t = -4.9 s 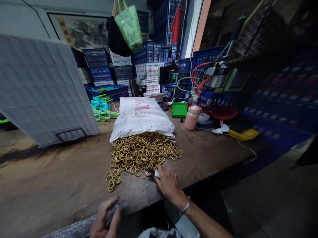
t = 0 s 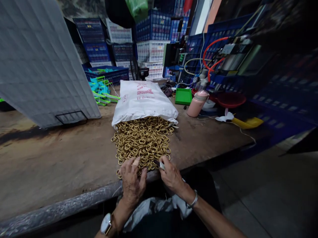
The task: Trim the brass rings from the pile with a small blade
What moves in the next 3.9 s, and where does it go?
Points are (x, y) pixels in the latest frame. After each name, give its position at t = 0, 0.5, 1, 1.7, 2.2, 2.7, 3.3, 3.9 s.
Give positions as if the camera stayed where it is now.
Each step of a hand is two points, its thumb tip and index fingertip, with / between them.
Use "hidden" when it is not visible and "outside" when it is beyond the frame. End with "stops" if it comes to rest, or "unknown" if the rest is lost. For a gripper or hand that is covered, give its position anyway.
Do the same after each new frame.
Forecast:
small blade with white-wrapped handle: (160, 165) (159, 169) (159, 172) (162, 168) (157, 177) (168, 162) (167, 153) (170, 162)
brass ring: hidden (150, 168) (150, 173) (153, 173) (151, 176) (162, 186) hidden hidden
left hand: (143, 168)/(140, 157) (151, 166)/(153, 170) (149, 178)/(150, 171) (155, 175)/(157, 182) (156, 176)/(155, 180) (162, 187)/(162, 194) (160, 176)/(162, 184) (164, 171)/(166, 173)
right hand: (163, 167)/(159, 164) (153, 168)/(153, 168) (153, 170)/(152, 177) (157, 166)/(157, 173) (162, 182)/(157, 181) (173, 167)/(168, 164) (170, 156)/(168, 155) (164, 162)/(162, 166)

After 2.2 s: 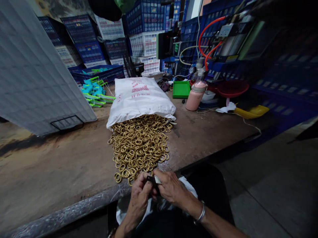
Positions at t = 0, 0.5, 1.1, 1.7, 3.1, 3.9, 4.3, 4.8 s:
small blade with white-wrapped handle: (155, 179) (167, 162) (165, 152) (168, 162) (158, 177) (167, 152) (160, 173) (160, 170)
brass ring: (148, 178) (159, 190) hidden hidden hidden hidden hidden hidden
brass ring: hidden hidden hidden (160, 168) (152, 176) (154, 192) hidden hidden
left hand: (152, 179)/(153, 182) (158, 191)/(159, 198) (156, 179)/(160, 187) (161, 172)/(164, 174) (154, 176)/(154, 182) (156, 177)/(158, 184) (155, 170)/(157, 175) (151, 174)/(154, 179)
right hand: (161, 184)/(155, 183) (172, 167)/(166, 163) (168, 155)/(166, 154) (161, 162)/(160, 166) (166, 181)/(159, 177) (171, 155)/(169, 154) (164, 173)/(159, 171) (153, 169)/(155, 175)

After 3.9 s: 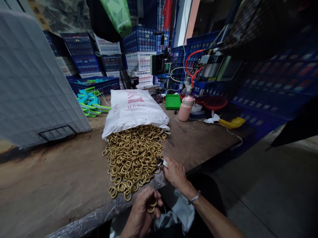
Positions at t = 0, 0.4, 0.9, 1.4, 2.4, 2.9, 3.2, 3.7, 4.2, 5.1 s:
small blade with white-wrapped handle: (163, 162) (157, 183) (157, 180) (157, 184) (155, 186) (163, 156) (166, 157) (157, 179) (156, 182) (159, 176)
brass ring: hidden (150, 184) (148, 183) (149, 184) (148, 186) (145, 206) (146, 208) hidden hidden hidden
brass ring: hidden hidden hidden hidden hidden hidden hidden (147, 186) (147, 185) (152, 195)
left hand: (154, 188)/(156, 195) (153, 181)/(154, 186) (149, 185)/(151, 191) (147, 185)/(148, 190) (148, 190)/(148, 197) (149, 186)/(150, 188) (150, 188)/(150, 193) (146, 185)/(147, 193) (147, 188)/(148, 198) (151, 194)/(151, 203)
right hand: (167, 165)/(165, 163) (161, 183)/(157, 181) (150, 180)/(152, 187) (158, 186)/(153, 188) (161, 190)/(154, 190) (165, 158)/(165, 157) (168, 160)/(166, 159) (150, 179)/(151, 183) (148, 182)/(150, 187) (164, 181)/(158, 177)

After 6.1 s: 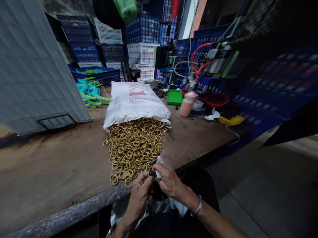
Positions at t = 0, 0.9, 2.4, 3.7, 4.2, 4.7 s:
small blade with white-wrapped handle: (156, 174) (157, 173) (154, 156) (145, 166) (152, 169) (152, 170)
brass ring: (151, 175) (147, 175) (137, 192) hidden hidden hidden
brass ring: hidden hidden hidden (138, 169) (143, 172) (143, 175)
left hand: (152, 175)/(153, 179) (146, 176)/(147, 185) (139, 178)/(142, 186) (136, 165)/(138, 171) (145, 173)/(146, 179) (143, 176)/(143, 182)
right hand: (156, 176)/(153, 175) (149, 173)/(150, 177) (157, 159)/(153, 160) (146, 169)/(146, 172) (145, 168)/(147, 176) (145, 172)/(146, 176)

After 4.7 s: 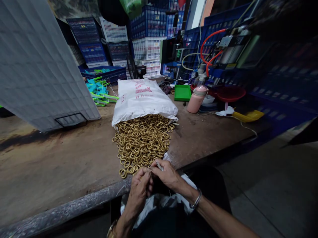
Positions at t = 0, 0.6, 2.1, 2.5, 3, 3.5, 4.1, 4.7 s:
small blade with white-wrapped handle: (159, 166) (158, 170) (117, 172) (131, 151) (138, 153) (143, 150) (146, 149) (143, 160)
brass ring: (150, 170) (149, 171) (100, 205) hidden hidden hidden hidden hidden
brass ring: hidden hidden hidden hidden (131, 157) (135, 153) (138, 156) (137, 159)
left hand: (150, 171)/(150, 177) (146, 171)/(146, 177) (101, 189)/(106, 192) (118, 165)/(122, 164) (129, 158)/(131, 160) (134, 155)/(134, 156) (136, 156)/(137, 162) (139, 157)/(138, 162)
right hand: (152, 167)/(153, 171) (153, 170)/(155, 176) (126, 172)/(123, 169) (138, 155)/(132, 153) (134, 154)/(133, 156) (136, 149)/(138, 156) (139, 149)/(140, 156) (151, 164)/(144, 162)

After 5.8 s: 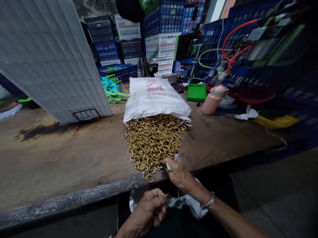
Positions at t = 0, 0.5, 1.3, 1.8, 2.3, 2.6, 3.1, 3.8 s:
small blade with white-wrapped handle: (166, 166) (151, 181) (157, 158) (160, 168) (167, 166) (169, 168) (166, 172) (161, 170)
brass ring: hidden hidden hidden (153, 171) (157, 169) (158, 167) (161, 169) (158, 186)
right hand: (169, 169)/(164, 167) (153, 183)/(148, 175) (155, 159)/(155, 162) (154, 168)/(161, 174) (159, 166)/(162, 172) (161, 167)/(163, 172) (171, 175)/(165, 173) (169, 173)/(162, 169)

